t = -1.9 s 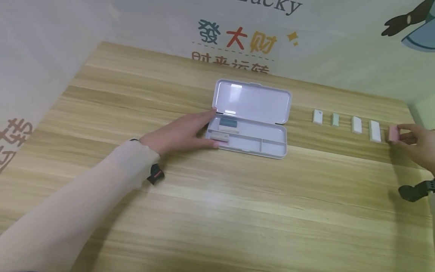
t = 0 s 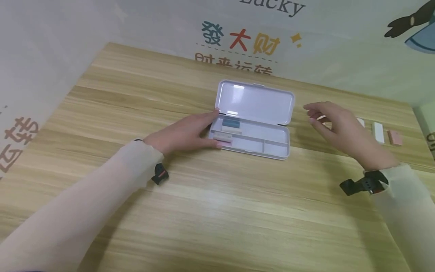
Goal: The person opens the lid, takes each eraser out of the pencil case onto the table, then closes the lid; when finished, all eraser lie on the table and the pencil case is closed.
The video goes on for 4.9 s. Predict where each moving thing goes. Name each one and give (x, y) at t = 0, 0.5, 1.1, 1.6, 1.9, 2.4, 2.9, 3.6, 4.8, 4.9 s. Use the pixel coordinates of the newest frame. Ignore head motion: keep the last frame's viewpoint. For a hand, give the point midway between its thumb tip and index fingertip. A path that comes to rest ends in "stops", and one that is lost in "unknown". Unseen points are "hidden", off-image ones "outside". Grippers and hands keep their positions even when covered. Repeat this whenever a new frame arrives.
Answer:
blue eraser: (231, 123) (231, 123) (231, 123) (228, 122) (228, 122) (225, 124) (227, 126) (229, 129) (307, 141) (312, 142)
right hand: (295, 116) (249, 127) (231, 126) (229, 127) (228, 128) (222, 130) (222, 130) (225, 130) (297, 143) (301, 144)

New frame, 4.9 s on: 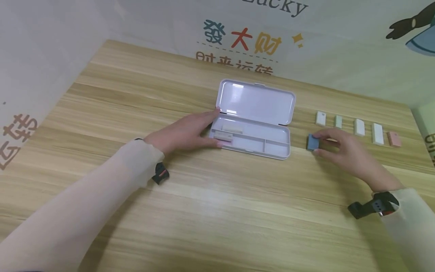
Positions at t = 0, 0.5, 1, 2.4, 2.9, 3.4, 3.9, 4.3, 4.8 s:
long white eraser: (232, 129) (232, 129) (232, 129) (232, 129) (233, 127) (233, 127) (243, 129) (252, 132) (255, 131)
right hand: (301, 145) (310, 146) (310, 146) (234, 132) (229, 129) (229, 130) (236, 127) (244, 133) (250, 133)

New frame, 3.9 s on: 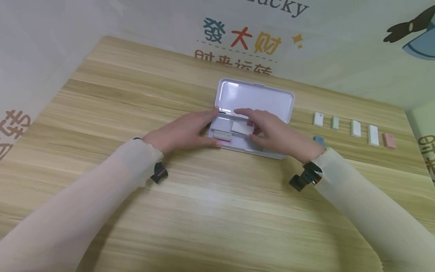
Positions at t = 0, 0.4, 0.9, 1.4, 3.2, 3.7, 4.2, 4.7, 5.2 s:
long white eraser: (242, 128) (252, 132) (255, 131) (273, 127) (340, 148) stops
right hand: (235, 127) (243, 132) (248, 133) (268, 125) (325, 142) (326, 142) (324, 144) (323, 132) (265, 134)

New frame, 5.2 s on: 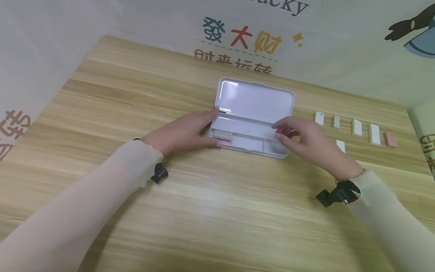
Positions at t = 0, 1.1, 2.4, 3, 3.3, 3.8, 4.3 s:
greyish white eraser: (222, 136) (220, 134) hidden (223, 135) (231, 133) (270, 137) (326, 141)
right hand: (266, 134) (216, 137) (213, 134) (217, 138) (227, 134) (262, 139) (314, 142)

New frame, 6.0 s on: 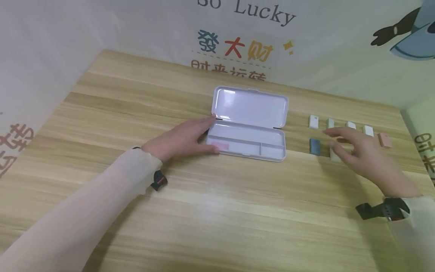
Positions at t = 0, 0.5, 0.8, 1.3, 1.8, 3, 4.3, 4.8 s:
lilac pink eraser: (221, 147) (221, 147) (221, 147) (219, 147) (221, 148) (221, 147) (227, 141) (243, 131)
right hand: (314, 139) (242, 146) (226, 144) (218, 145) (212, 147) (210, 145) (221, 139) (239, 133)

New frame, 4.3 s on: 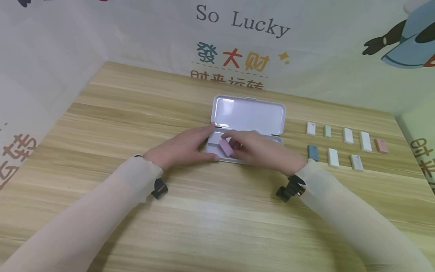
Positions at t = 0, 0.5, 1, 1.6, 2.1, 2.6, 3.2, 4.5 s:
lilac pink eraser: (226, 147) (242, 138) (273, 139) (330, 150) (370, 160) (373, 163) (376, 166) (376, 166)
right hand: (220, 146) (238, 139) (266, 140) (318, 150) (352, 159) unknown

